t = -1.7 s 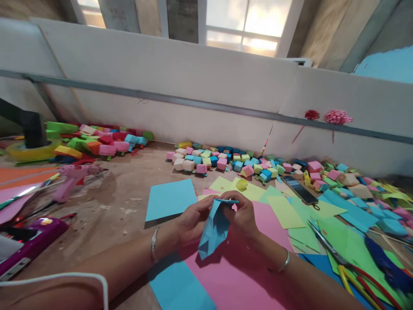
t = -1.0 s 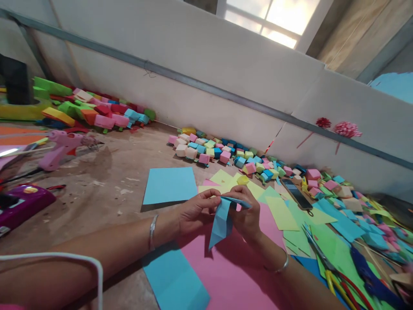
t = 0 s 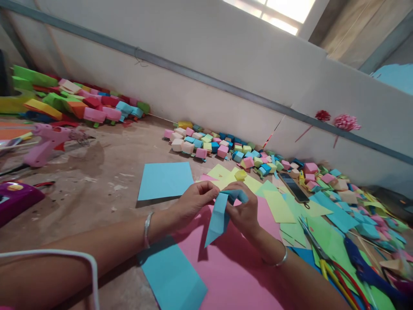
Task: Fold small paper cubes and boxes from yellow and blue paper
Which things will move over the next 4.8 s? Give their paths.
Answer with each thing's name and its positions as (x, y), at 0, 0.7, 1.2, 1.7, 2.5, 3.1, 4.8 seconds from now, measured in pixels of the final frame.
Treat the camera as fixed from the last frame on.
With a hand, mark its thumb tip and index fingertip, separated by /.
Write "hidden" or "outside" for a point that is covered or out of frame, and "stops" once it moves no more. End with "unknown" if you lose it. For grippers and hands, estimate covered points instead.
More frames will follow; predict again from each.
small blue origami box: (220, 214) (215, 225) (213, 203) (215, 213) (218, 231) (210, 225) (200, 224)
left hand: (222, 190)/(218, 196) (221, 206)/(223, 197) (217, 181)/(214, 179) (217, 190)/(215, 188) (214, 200)/(219, 202) (214, 193)/(216, 196) unknown
right hand: (222, 197)/(221, 197) (226, 196)/(220, 178) (245, 176)/(239, 172) (225, 193)/(225, 187) (230, 203)/(224, 201) (223, 197)/(219, 194) (223, 204)/(219, 206)

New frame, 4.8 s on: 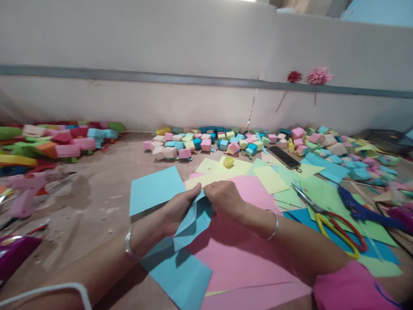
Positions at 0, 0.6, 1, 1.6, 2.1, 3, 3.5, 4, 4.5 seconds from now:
small blue origami box: (194, 220) (213, 167) (200, 174) (193, 188) (202, 191) (205, 187) (202, 192) (205, 195) (208, 194)
right hand: (212, 195)/(209, 198) (211, 179)/(210, 182) (207, 184)/(209, 183) (204, 192)/(198, 190) (206, 189)/(204, 184) (205, 184)/(203, 183) (205, 189)/(197, 184) (207, 188)/(197, 185) (211, 189)/(206, 189)

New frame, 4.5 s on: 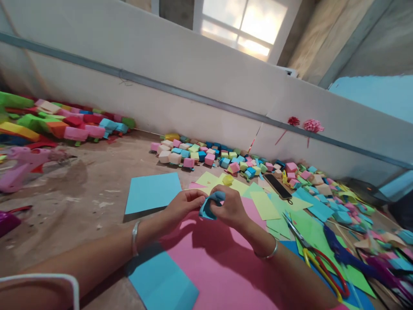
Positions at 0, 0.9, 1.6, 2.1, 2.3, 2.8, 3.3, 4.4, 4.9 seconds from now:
small blue origami box: (210, 206) (206, 213) (204, 217) (204, 214) (205, 214) (206, 213) (205, 215) (203, 208) (203, 205)
left hand: (209, 198)/(209, 201) (198, 210)/(206, 207) (208, 210)/(206, 210) (202, 204)/(207, 199) (202, 203)/(208, 199) (204, 204)/(209, 203) (201, 208)/(204, 210) (197, 203)/(201, 201) (205, 184)/(211, 188)
right hand: (213, 201)/(210, 200) (212, 208)/(211, 206) (210, 211)/(209, 207) (210, 205)/(208, 204) (210, 208)/(210, 212) (213, 206)/(214, 210) (212, 209)/(213, 214) (212, 204)/(214, 211) (213, 201)/(212, 208)

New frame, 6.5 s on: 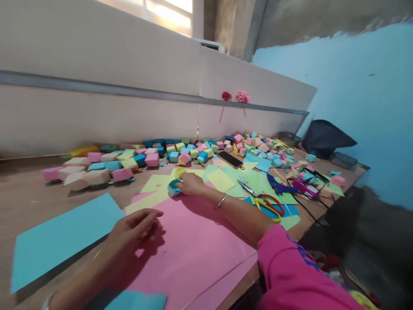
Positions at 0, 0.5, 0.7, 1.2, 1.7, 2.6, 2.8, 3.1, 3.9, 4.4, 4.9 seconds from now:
blue paper rectangle: (132, 301) (132, 301) (132, 301) outside (167, 267) (192, 277) (194, 273) (190, 266) (191, 260) (195, 252) (196, 252)
thin metal craft knife: hidden (265, 223) (265, 223) (265, 223) (265, 223) (253, 227) (250, 241) (250, 250) (239, 257) (240, 247) (238, 244)
left hand: (160, 215)/(162, 215) (154, 214)/(156, 219) (153, 210)/(156, 217) outside (161, 286)/(169, 266) (194, 300)/(192, 266) (197, 293)/(191, 266) (195, 282)/(186, 269) (196, 275)/(194, 256) (205, 259)/(206, 238) (207, 251)/(212, 239)
right hand: (177, 184)/(183, 183) (210, 166)/(210, 169) (233, 212)/(228, 207) (278, 283)/(266, 265) (283, 239)/(277, 236) (274, 239)/(266, 229) (270, 249)/(260, 237) (271, 255)/(261, 247) (261, 264)/(247, 255) (254, 253)/(241, 245) (251, 252)/(236, 243)

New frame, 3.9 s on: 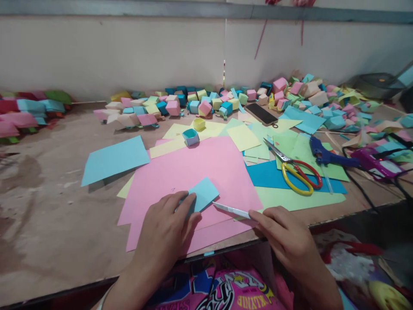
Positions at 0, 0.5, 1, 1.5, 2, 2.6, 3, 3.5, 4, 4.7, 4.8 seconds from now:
blue paper rectangle: (195, 200) (197, 195) (200, 196) (200, 195) (200, 195) (200, 194) (198, 196) (190, 203) (180, 163) (174, 174) (176, 179)
thin metal craft knife: (239, 213) (242, 204) (240, 201) (241, 198) (238, 194) (230, 191) (266, 178) (261, 174) stops
left hand: (196, 212)/(196, 198) (205, 203)/(209, 187) (210, 197)/(217, 189) (211, 197)/(220, 191) (214, 200)/(225, 195) (212, 199)/(222, 193) (206, 196)/(217, 187) (175, 218)/(175, 194) (157, 171)/(157, 175) (147, 179)/(155, 184) (147, 188)/(155, 192)
right hand: (263, 225)/(249, 212) (258, 213)/(246, 202) (255, 211)/(241, 199) (256, 209)/(241, 197) (253, 206)/(239, 194) (241, 201)/(229, 189) (278, 191)/(271, 179) (247, 210)/(238, 198) (196, 158)/(191, 160) (191, 166)/(186, 169) (192, 175)/(189, 177)

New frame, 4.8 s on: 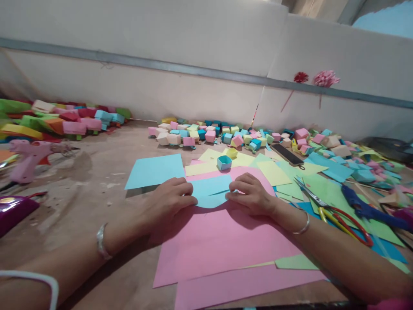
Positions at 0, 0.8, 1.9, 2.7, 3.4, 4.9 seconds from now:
blue paper rectangle: (211, 199) (209, 218) (210, 199) (223, 174) (220, 177) (210, 211)
left hand: (191, 202)/(194, 208) (196, 231)/(191, 232) (188, 206)/(192, 210) (210, 180)/(209, 180) (208, 176)/(212, 175) (228, 205)/(210, 211)

